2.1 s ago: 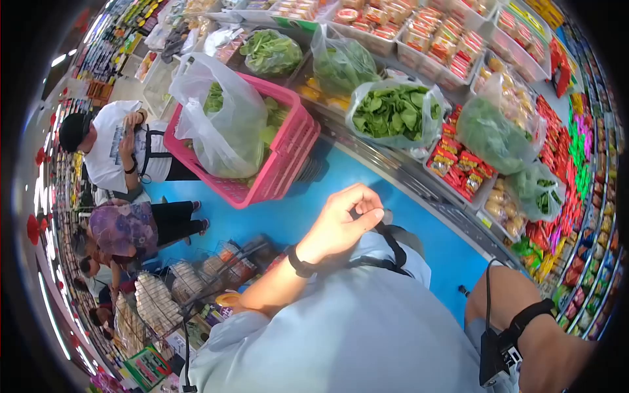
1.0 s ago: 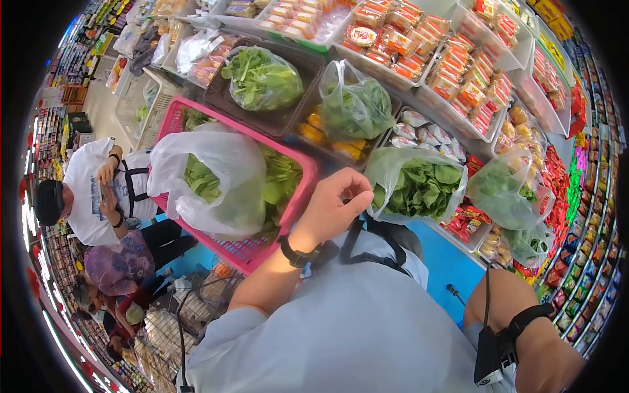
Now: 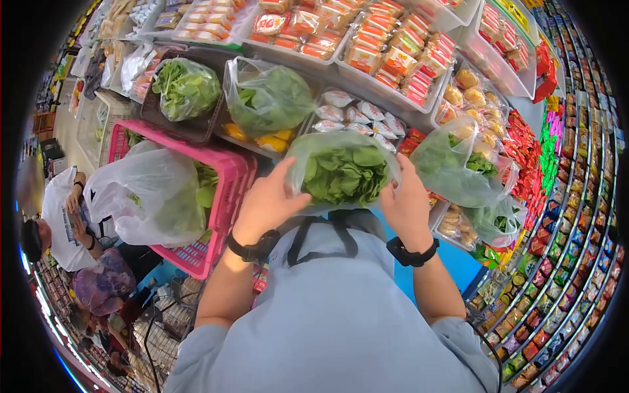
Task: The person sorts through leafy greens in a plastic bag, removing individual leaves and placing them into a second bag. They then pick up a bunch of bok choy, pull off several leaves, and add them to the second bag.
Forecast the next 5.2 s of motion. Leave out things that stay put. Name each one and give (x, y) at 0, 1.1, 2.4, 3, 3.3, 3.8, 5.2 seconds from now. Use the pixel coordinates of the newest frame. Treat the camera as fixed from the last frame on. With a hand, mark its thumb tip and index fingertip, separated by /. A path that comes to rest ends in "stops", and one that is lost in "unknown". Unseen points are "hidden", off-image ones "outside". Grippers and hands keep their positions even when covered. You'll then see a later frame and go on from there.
open clear plastic bag of leafy greens: (343, 171) (328, 166) (335, 169) (334, 170) (333, 169) (328, 168) (336, 173)
left hand: (300, 188)/(288, 161) (250, 180)/(262, 146) (265, 179)/(273, 160) (289, 199)/(280, 171) (351, 232)/(353, 208) (372, 225)/(371, 221) (378, 197)/(371, 190)
right hand: (388, 185)/(400, 154) (337, 144)/(340, 136) (351, 149)/(355, 148) (359, 223)/(366, 214) (384, 223)/(392, 212) (378, 198)/(386, 191) (420, 208)/(424, 193)

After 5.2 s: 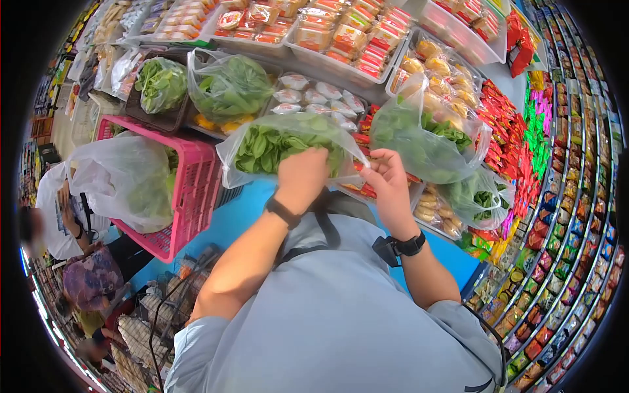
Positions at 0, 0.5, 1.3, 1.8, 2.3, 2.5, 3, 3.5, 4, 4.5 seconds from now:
open clear plastic bag of leafy greens: (286, 148) (289, 146) (291, 149) (289, 145) (298, 143) (296, 142) (289, 146) stops
left hand: (326, 168)/(318, 161) (338, 167)/(327, 151) (323, 163)/(321, 159) (361, 162)/(347, 160) (354, 157)/(350, 152) (351, 155)/(348, 151) (346, 174)/(345, 164) (323, 169)/(320, 168) (330, 170)/(329, 170) (320, 169)/(323, 168)
right hand: (364, 170)/(369, 154) (363, 164)/(367, 154) (377, 157)/(379, 148) (376, 159)/(375, 151) (370, 155)/(371, 146) (354, 165)/(355, 156) (356, 166)/(359, 160) (360, 162)/(363, 158) stops

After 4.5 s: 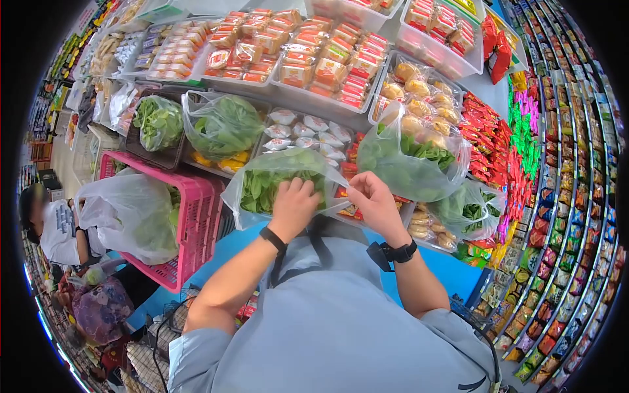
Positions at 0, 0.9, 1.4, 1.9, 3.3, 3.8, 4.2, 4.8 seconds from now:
open clear plastic bag of leafy greens: (282, 184) (283, 185) (280, 182) (280, 182) (280, 182) (284, 185) (292, 175) (300, 173)
small green leaf: hidden hidden (270, 202) (244, 203) hidden hidden hidden hidden
left hand: (311, 201)/(314, 200) (304, 204)/(304, 198) (268, 204)/(275, 205) (237, 215)/(239, 207) (214, 214)/(199, 193) (219, 208)/(216, 179) (211, 195)/(222, 153) (207, 186)/(226, 149)
right hand: (349, 191)/(350, 186) (347, 190)/(351, 186) (312, 205)/(313, 188) (249, 199)/(248, 198) (258, 187)/(258, 178) (327, 212)/(327, 207) (285, 208)/(283, 205) (293, 173)/(295, 171)

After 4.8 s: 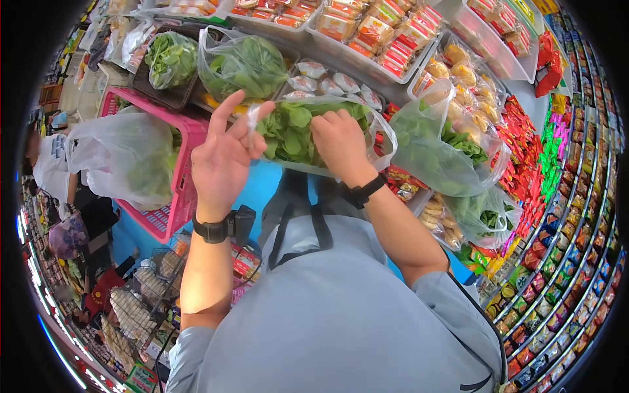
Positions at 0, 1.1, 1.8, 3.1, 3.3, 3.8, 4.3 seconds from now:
open clear plastic bag of leafy greens: (320, 134) (298, 137) (302, 131) (308, 128) (306, 129) (294, 132) (312, 136)
small green leaf: hidden hidden hidden hidden hidden (230, 134) (126, 81)
left hand: (208, 133)/(240, 91) (197, 151)/(226, 140) (195, 154)/(223, 143) (270, 142)/(271, 131) (258, 131)/(261, 121) (238, 131)/(238, 127) (131, 76)/(131, 74)
right hand: (314, 131)/(317, 130) (290, 118)/(292, 116) (279, 154)/(277, 148) (283, 134)/(285, 129) (283, 139)/(283, 131) (285, 142)/(279, 127) (285, 149)/(289, 138)

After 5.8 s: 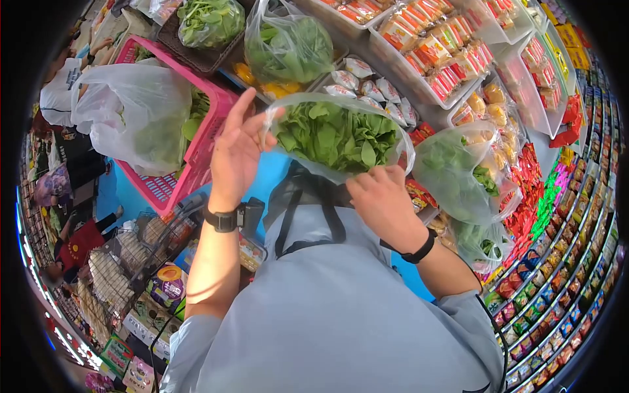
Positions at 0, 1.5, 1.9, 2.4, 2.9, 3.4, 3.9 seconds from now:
left hand: (234, 127)/(253, 92) (332, 151)/(332, 138) (328, 140)/(326, 131) (314, 132)/(309, 128) (333, 137)/(336, 125) (346, 129)/(344, 118) (343, 138)/(348, 121)
right hand: (359, 198)/(358, 190) (357, 168)/(350, 157) (355, 163)/(348, 152) (350, 147)/(351, 136) (354, 125)/(355, 122) (358, 130)/(360, 127) (360, 141)/(363, 133)

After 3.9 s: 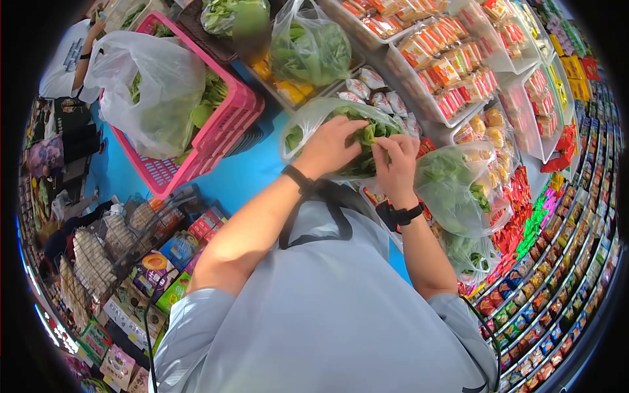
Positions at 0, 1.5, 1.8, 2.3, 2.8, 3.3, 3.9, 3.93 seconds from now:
open clear plastic bag of leafy greens: (344, 137) (346, 139) (347, 139) (340, 137) (346, 134) (352, 140) stops
long yellow-green leaf: (369, 135) (319, 120) (300, 111) outside hidden hidden hidden hidden
left hand: (357, 142)/(363, 127) (319, 126)/(331, 114) (296, 116)/(303, 106) outside (353, 138)/(361, 128) (356, 129)/(352, 123) (330, 121)/(330, 119) (328, 121)/(328, 118)
right hand: (373, 147)/(377, 140) (356, 154)/(355, 127) (355, 152)/(354, 121) (362, 149)/(358, 129) (376, 142)/(373, 137) (381, 151)/(377, 144) (380, 145)/(378, 141) (380, 145)/(378, 141)

